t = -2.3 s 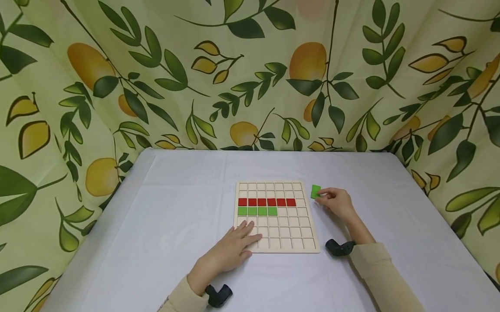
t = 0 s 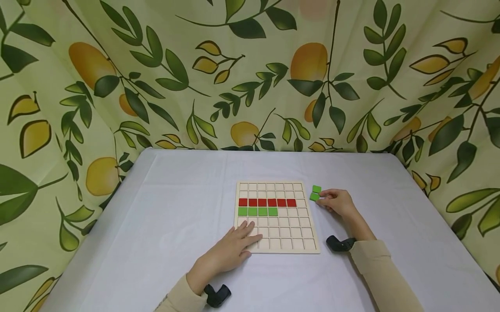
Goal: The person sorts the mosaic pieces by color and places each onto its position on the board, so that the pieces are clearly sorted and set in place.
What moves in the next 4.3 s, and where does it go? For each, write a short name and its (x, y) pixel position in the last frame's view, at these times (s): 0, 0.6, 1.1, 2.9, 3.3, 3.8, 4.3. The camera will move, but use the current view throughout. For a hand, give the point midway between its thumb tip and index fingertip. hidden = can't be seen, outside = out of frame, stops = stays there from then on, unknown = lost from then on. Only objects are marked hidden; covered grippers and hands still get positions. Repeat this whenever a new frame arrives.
green square tile: (314, 197) (313, 196) (309, 199) (297, 206) (293, 208) (291, 209) (288, 210)
right hand: (323, 200) (321, 199) (317, 200) (303, 209) (301, 210) (297, 213) (294, 214)

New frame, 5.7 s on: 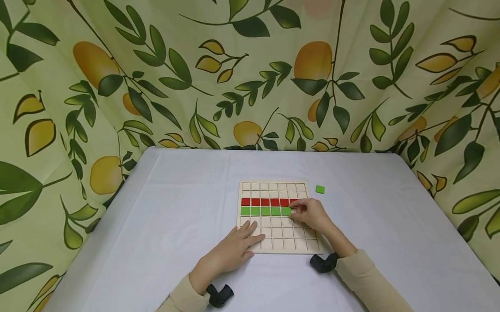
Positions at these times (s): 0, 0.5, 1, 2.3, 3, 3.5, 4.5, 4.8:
right hand: (294, 214) (293, 214) (293, 214) (305, 205) (316, 197) (322, 193) (326, 190) (327, 190)

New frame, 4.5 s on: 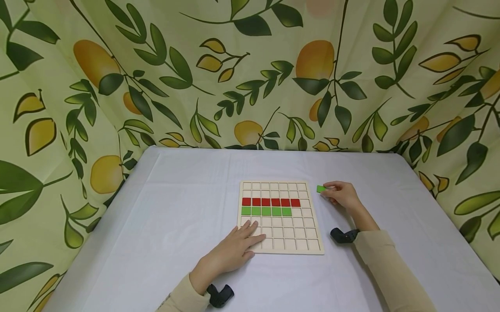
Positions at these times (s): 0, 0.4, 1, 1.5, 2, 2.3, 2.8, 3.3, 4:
green square tile: (321, 189) (321, 189) (322, 189) (321, 189) (319, 191) (318, 192) (316, 195) (314, 197) (312, 200)
right hand: (327, 190) (328, 191) (328, 191) (328, 192) (326, 193) (325, 194) (323, 197) (322, 200) (319, 202)

